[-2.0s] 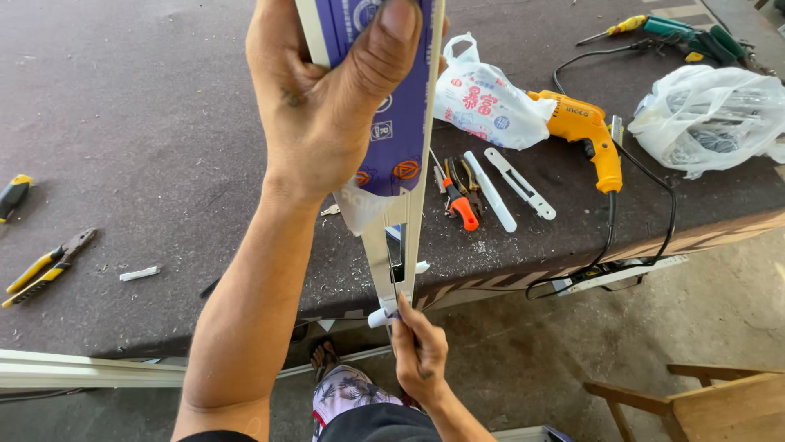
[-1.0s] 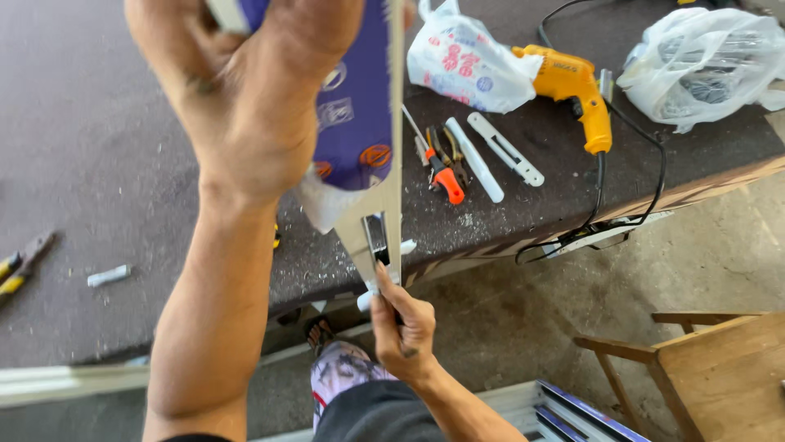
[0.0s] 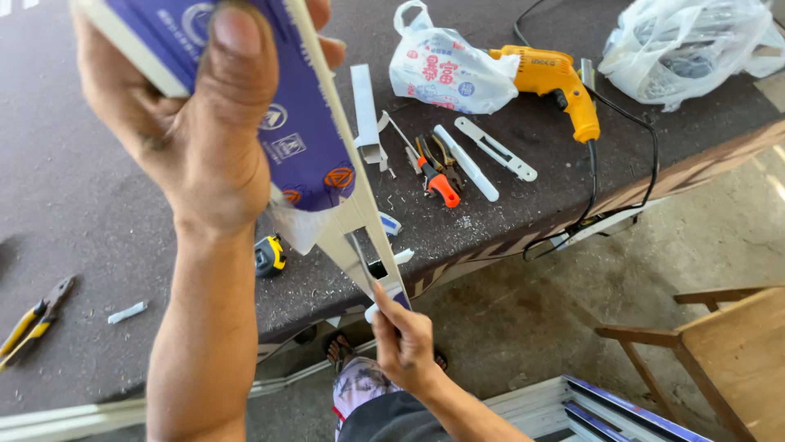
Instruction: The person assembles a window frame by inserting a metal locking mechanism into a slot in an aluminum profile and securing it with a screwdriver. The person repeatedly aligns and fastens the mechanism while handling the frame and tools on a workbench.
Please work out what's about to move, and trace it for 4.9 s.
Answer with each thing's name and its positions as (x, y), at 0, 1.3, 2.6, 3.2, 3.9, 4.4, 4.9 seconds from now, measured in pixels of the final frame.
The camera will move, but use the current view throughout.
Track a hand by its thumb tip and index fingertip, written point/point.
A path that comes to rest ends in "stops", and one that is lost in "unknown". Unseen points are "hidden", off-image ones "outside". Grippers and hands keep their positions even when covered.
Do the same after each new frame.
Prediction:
thin metal file: (368, 273) (378, 268) (396, 292) (377, 287) (352, 263) (367, 276) (364, 278)
left hand: (251, 23)/(225, 0) (287, 46)/(217, 22) (334, 30)/(322, 1) (245, 28)/(211, 1) (227, 50)/(207, 10) (212, 60)/(197, 12) (218, 63)/(209, 12)
right hand: (376, 313)/(372, 282) (391, 318)/(387, 292) (399, 308)/(394, 281) (377, 307)/(373, 276) (365, 308)/(365, 275) stops

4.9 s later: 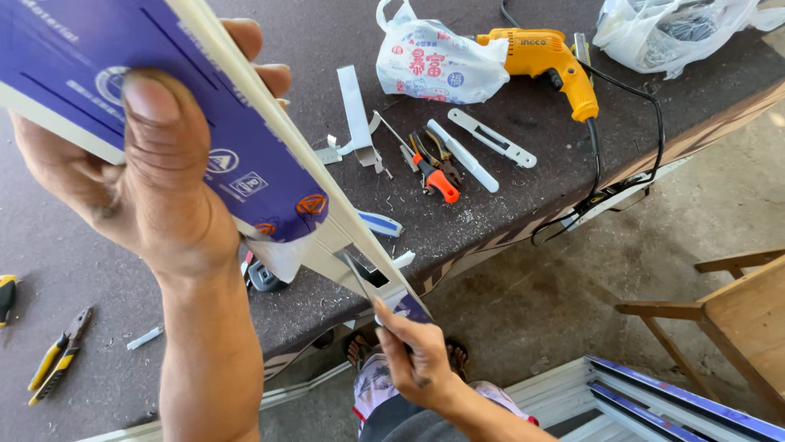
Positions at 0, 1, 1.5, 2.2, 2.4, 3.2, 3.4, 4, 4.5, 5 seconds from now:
thin metal file: (365, 289) (361, 286) (373, 298) (357, 283) (378, 302) (370, 292) (367, 283) (366, 276) (366, 292) (362, 282)
left hand: (161, 107)/(149, 51) (152, 104)/(176, 68) (158, 114)/(178, 74) (159, 99)/(169, 65) (159, 97)/(169, 63) (154, 101)/(156, 63) (158, 101)/(152, 57) (183, 99)/(150, 47) (165, 96)/(157, 47) (169, 109)/(158, 55)
right hand: (374, 322)/(367, 292) (379, 329)/(372, 300) (380, 325)/(371, 293) (376, 324)/(370, 296) (379, 325)/(372, 296) (387, 330)/(378, 304) (388, 326)/(380, 299) (375, 315)/(373, 287) (371, 319)/(366, 291) (380, 322)/(372, 293)

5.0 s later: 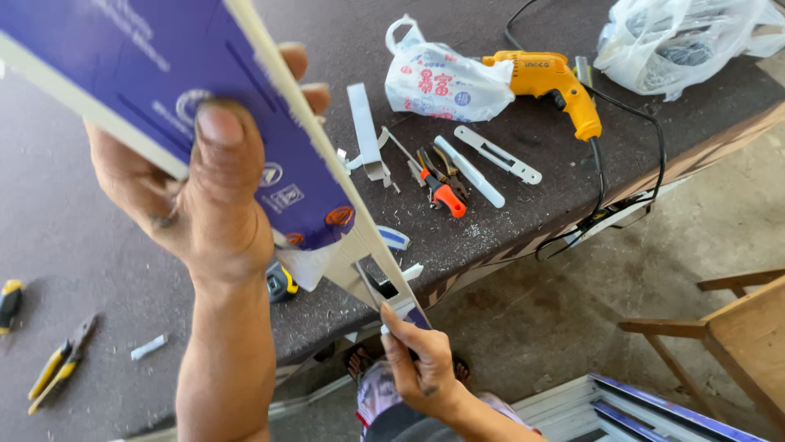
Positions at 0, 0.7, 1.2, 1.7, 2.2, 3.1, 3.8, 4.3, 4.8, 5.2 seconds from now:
white aluminum profile with purple film: (316, 219) (315, 220) (314, 224) (321, 224) (328, 220) (318, 217) (300, 253) (274, 272) (307, 83) (308, 127)
thin metal file: (374, 295) (382, 310) (366, 301) (454, 287) (433, 296) (419, 281) (454, 301) (455, 294) (457, 310) (445, 340)
left hand: (221, 125)/(210, 75) (195, 140)/(186, 85) (195, 131)/(177, 73) (199, 154)/(170, 86) (319, 107)/(276, 30) (281, 129)/(230, 32) (313, 111)/outside (301, 122)/outside (340, 136)/(287, 50) (322, 168)/(286, 60)
right hand: (391, 335)/(384, 306) (387, 345)/(382, 314) (386, 342)/(383, 314) (463, 331)/(464, 300) (448, 318)/(441, 303) (439, 308)/(432, 295) (453, 299)/(451, 299) (458, 309)/(457, 305) (456, 341)/(457, 334) (447, 355)/(446, 352)

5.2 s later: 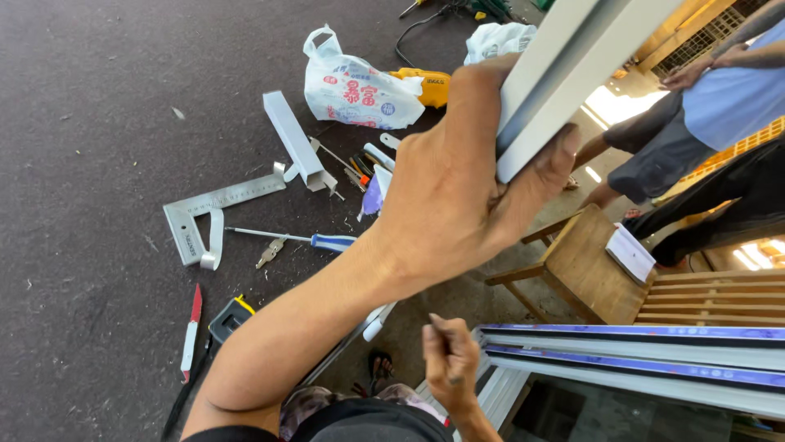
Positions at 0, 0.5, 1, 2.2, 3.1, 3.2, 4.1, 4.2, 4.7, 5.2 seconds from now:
white aluminum profile with purple film: (540, 129) (526, 131) (518, 126) (476, 119) (458, 132) (459, 136) (468, 209) (469, 210) (463, 204) (436, 198)
thin metal file: (432, 317) (443, 301) (436, 299) (452, 273) (451, 257) (457, 262) (432, 273) (441, 266) (401, 219) (401, 219)
white slotted window lock: (390, 141) (390, 141) (390, 141) (390, 141) (390, 141) (390, 141) (390, 141) (390, 141) (390, 141) (404, 151)
left hand: (554, 157)/(518, 81) (555, 152)/(500, 84) (548, 147)/(502, 76) (544, 124)/(484, 90) (532, 124)/(472, 88) (529, 131)/(474, 89) (509, 134)/(451, 95) (501, 135)/(442, 98) (476, 132)/(407, 90) (404, 193)/(352, 146)
right hand: (436, 329)/(437, 326) (437, 329)/(436, 324) (435, 324)/(434, 321) (471, 302)/(467, 301) (472, 274)/(492, 279) (470, 279)/(486, 281) (446, 287)/(456, 284) (460, 293)/(471, 295) (450, 249)/(451, 239) (419, 161)/(426, 137)

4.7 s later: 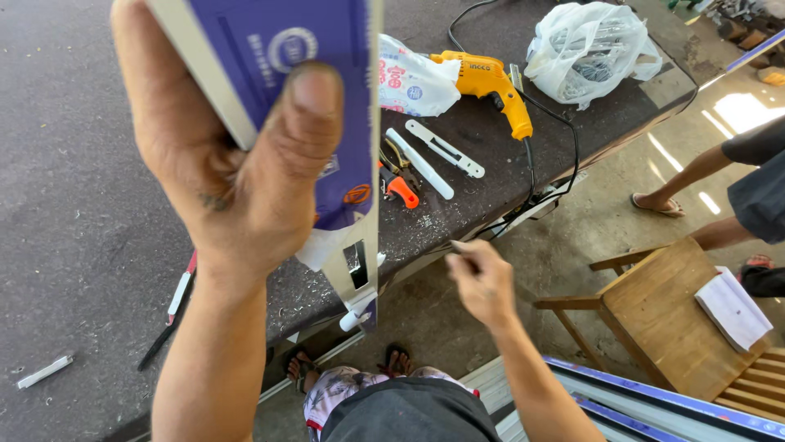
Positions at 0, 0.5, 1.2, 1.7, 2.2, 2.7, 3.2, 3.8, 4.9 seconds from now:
white aluminum profile with purple film: (341, 196) (323, 185) (333, 186) (333, 186) (333, 186) (333, 186) (333, 186) (337, 174) (338, 178)
white slotted window lock: (444, 149) (444, 141) (394, 353) (376, 327) (369, 334) (386, 349) (358, 313) (325, 286) (346, 280)
left hand: (310, 100)/(243, 43) (242, 171)/(192, 109) (368, 346)/(360, 323) (352, 339)/(336, 324) (309, 351)/(338, 328) (364, 364)/(357, 352) (379, 291)/(365, 286) (374, 272)/(360, 268) (361, 270)/(334, 254)
right hand: (452, 256)/(456, 245) (447, 155)/(459, 129) (426, 331)/(427, 308) (433, 269)/(433, 245) (436, 250)/(431, 231) (454, 264)/(449, 237) (407, 245)/(408, 222) (384, 218)/(393, 195) (351, 236)/(357, 191)

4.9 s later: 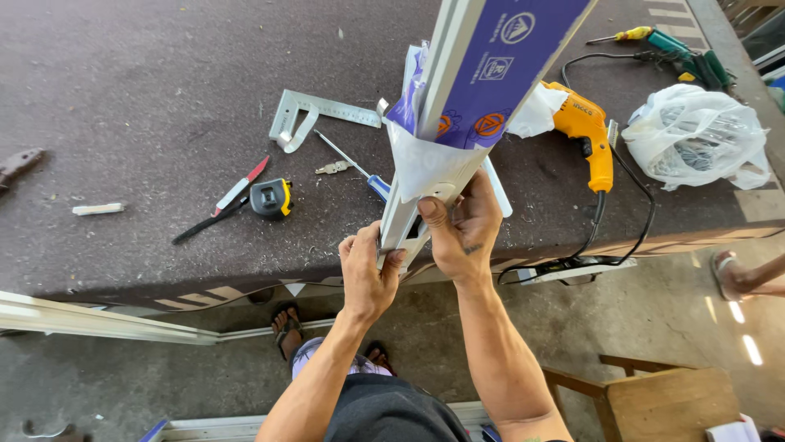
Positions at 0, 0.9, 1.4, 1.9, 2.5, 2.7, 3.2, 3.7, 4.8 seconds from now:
white aluminum profile with purple film: (456, 129) (377, 131) (367, 136) (427, 138) (441, 149) (457, 168) (514, 176) (526, 197) (455, 182)
white slotted window lock: (421, 227) (372, 226) (371, 231) (398, 230) (405, 246) hidden hidden hidden hidden
left hand: (403, 247)/(386, 222) (378, 260)/(369, 237) (372, 241)/(369, 219) (429, 229)/(415, 191) (382, 253)/(358, 215) (389, 268)/(385, 231) (402, 271)/(400, 235) (462, 259)/(436, 220) (428, 285)/(410, 231)
right hand: (423, 202)/(442, 167) (379, 244)/(403, 213) (369, 255)/(392, 224) (381, 266)/(404, 262) (384, 272)/(407, 262) (411, 280)/(417, 270) (461, 274)/(451, 266) (493, 290)/(479, 275) (467, 251)/(512, 198)

